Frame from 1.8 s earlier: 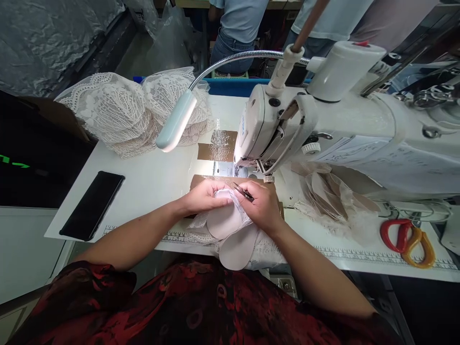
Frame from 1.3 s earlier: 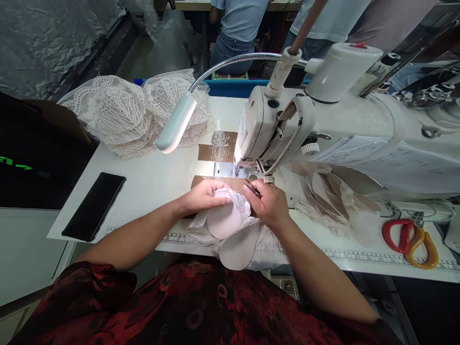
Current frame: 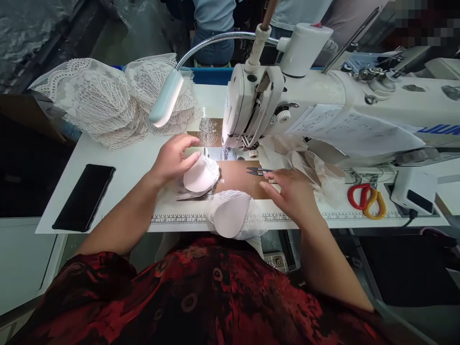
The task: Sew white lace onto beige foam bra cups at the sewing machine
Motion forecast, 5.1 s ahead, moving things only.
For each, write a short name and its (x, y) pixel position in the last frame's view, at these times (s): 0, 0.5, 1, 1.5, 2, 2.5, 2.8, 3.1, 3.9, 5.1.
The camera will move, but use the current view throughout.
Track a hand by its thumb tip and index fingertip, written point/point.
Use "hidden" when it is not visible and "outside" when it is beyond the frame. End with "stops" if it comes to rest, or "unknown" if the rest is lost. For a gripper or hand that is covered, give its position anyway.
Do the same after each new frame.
lace-covered foam bra cup: (201, 175) (199, 171) (199, 171) (199, 171) (201, 172) (218, 190) (223, 211) (227, 206) (222, 204) (219, 211)
lace-covered foam bra cup: (233, 215) (221, 212) (206, 211) (218, 208) (265, 204) (259, 174) stops
left hand: (200, 156)/(202, 145) (232, 232)/(227, 191) (201, 204)/(210, 182) (195, 198)/(208, 176) (193, 171)/(189, 168) (227, 220)/(234, 210) (214, 197)/(218, 176) (223, 194)/(223, 186) (214, 190)/(219, 178) (215, 190)/(225, 184)
right hand: (261, 184)/(262, 179) (226, 208)/(218, 212) (218, 199)/(217, 184) (234, 194)/(229, 195) (279, 197)/(264, 191) (227, 198)/(215, 197) (229, 195)/(221, 191) (230, 192)/(230, 177) (227, 189)/(228, 184) (229, 192)/(229, 194)

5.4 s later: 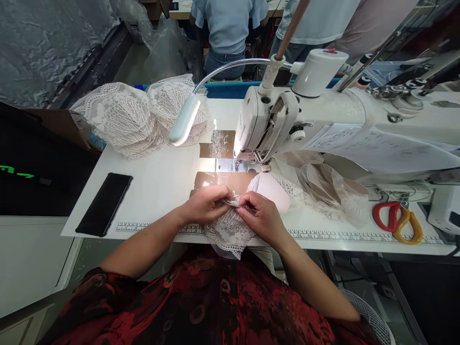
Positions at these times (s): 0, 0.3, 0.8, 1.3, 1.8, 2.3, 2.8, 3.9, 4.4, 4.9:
lace-covered foam bra cup: (229, 225) (228, 226) (228, 224) (227, 225) (229, 220) (230, 218) (227, 221) (223, 226) (211, 234) (213, 204)
lace-covered foam bra cup: (273, 192) (273, 192) (273, 192) (273, 192) (273, 192) (273, 192) (273, 192) (256, 195) (204, 185) (177, 177)
left hand: (228, 206)/(232, 205) (227, 206)/(226, 204) (233, 212)/(233, 198) (235, 205)/(233, 211) (232, 199)/(228, 204) (230, 196)/(227, 201) (233, 200)/(229, 203) (227, 202)/(220, 206) (214, 221)/(207, 224) unknown
right hand: (241, 207)/(239, 207) (236, 211)/(238, 211) (241, 205)/(244, 213) (238, 205)/(240, 211) (238, 206)/(242, 210) (244, 203)/(248, 209) (234, 202)/(233, 196) (262, 200)/(266, 181) (226, 193)/(218, 187) (263, 206)/(255, 200)

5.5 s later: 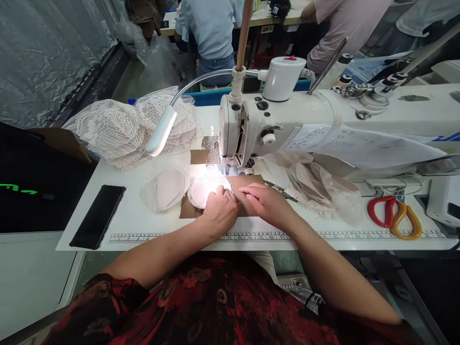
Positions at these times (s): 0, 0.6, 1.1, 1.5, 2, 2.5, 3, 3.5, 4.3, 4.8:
lace-covered foam bra cup: (206, 189) (214, 192) (214, 187) (213, 184) (211, 177) (212, 173) (208, 169) (205, 174) (213, 202) (214, 203)
left hand: (236, 202)/(228, 202) (224, 186)/(220, 194) (225, 186)/(227, 180) (225, 185)/(226, 179) (224, 183)/(227, 176) (222, 178)/(229, 173) (220, 177)/(226, 170) (210, 183)/(208, 186) (208, 188)/(206, 183) (206, 202)/(204, 200)
right hand: (249, 195)/(238, 195) (239, 199)/(231, 198) (237, 194)/(229, 190) (236, 191)/(229, 188) (236, 186)/(227, 181) (236, 185)/(227, 178) (237, 187)/(225, 178) (228, 190)/(225, 176) (223, 198)/(216, 185) (227, 196)/(224, 195)

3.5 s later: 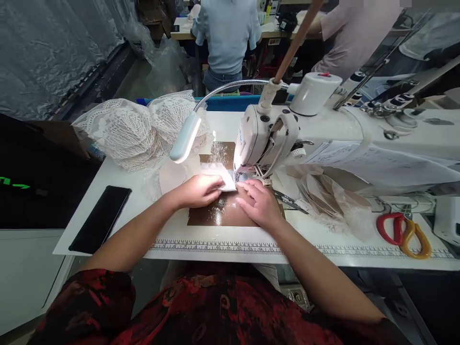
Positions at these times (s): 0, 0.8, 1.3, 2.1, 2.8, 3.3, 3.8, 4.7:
lace-covered foam bra cup: (216, 180) (226, 211) (227, 212) (228, 206) (222, 198) (223, 192) (219, 187) (221, 187)
lace-covered foam bra cup: (172, 177) (172, 177) (172, 177) (172, 177) (172, 177) (172, 177) (184, 186) (210, 230)
left hand: (223, 191)/(220, 193) (222, 197)/(218, 190) (220, 211)/(217, 209) (234, 215)/(240, 208) (231, 200)/(232, 184) (233, 194)/(236, 178) (191, 201)/(194, 173) (231, 213)/(233, 203)
right hand: (239, 198)/(236, 184) (237, 207)/(228, 192) (241, 205)/(237, 203) (245, 206)/(239, 205) (245, 201)/(237, 195) (247, 195)/(240, 189) (244, 201)/(237, 197) (236, 212)/(232, 213)

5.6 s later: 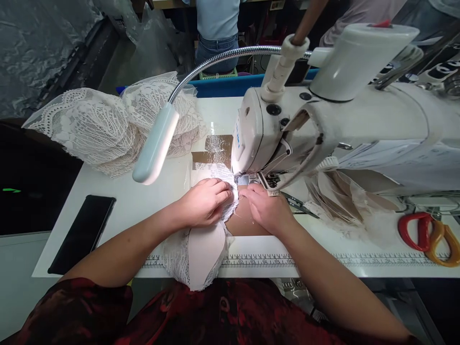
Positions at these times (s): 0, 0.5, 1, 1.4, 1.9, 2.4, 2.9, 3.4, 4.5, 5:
black thread snips: (298, 205) (298, 205) (298, 205) (298, 205) (298, 205) (298, 205) (298, 205) (298, 205) (298, 205) (291, 210)
lace-covered foam bra cup: (217, 189) (217, 189) (216, 189) (218, 189) (216, 186) (214, 182) (213, 183) (212, 182) (213, 182) (196, 193)
left hand: (220, 206)/(232, 199) (226, 203)/(235, 194) (224, 204)/(236, 195) (228, 202)/(238, 192) (227, 198)/(236, 189) (225, 194)/(234, 184) (222, 225)/(227, 225) (227, 200)/(235, 196) (230, 200)/(232, 184) (203, 183)/(200, 166)
right hand: (253, 197)/(240, 191) (252, 197)/(236, 189) (255, 195)/(238, 187) (254, 197)/(236, 188) (251, 200)/(235, 189) (250, 197)/(236, 186) (247, 202)/(234, 195) (245, 202)/(233, 197) (246, 196)/(239, 187) (293, 207)/(280, 194)

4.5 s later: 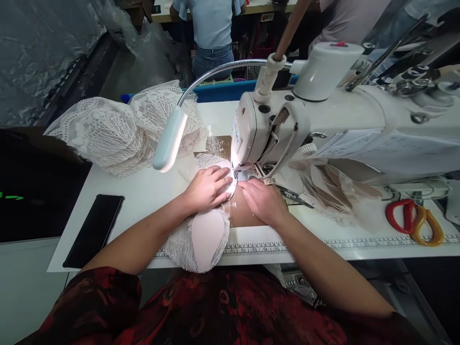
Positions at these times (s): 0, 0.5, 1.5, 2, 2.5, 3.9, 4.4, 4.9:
black thread snips: (294, 196) (287, 200) (267, 211) (240, 195) (246, 198) (238, 198) stops
lace-covered foam bra cup: (215, 178) (199, 188) (212, 211) (215, 215) (217, 214) (206, 213) (206, 217) (207, 223)
left hand: (231, 194)/(233, 180) (206, 179)/(202, 164) (215, 202)/(207, 202) (208, 195)/(206, 197) (206, 199)/(202, 199) (209, 201)/(213, 196) (215, 200)/(218, 190) (225, 209)/(226, 207)
right hand: (246, 190)/(239, 182) (289, 198)/(278, 187) (246, 215)/(248, 211) (226, 199)/(231, 199) (235, 200)/(236, 202) (225, 203)/(234, 206) (226, 205)/(229, 206) (228, 201)/(223, 193)

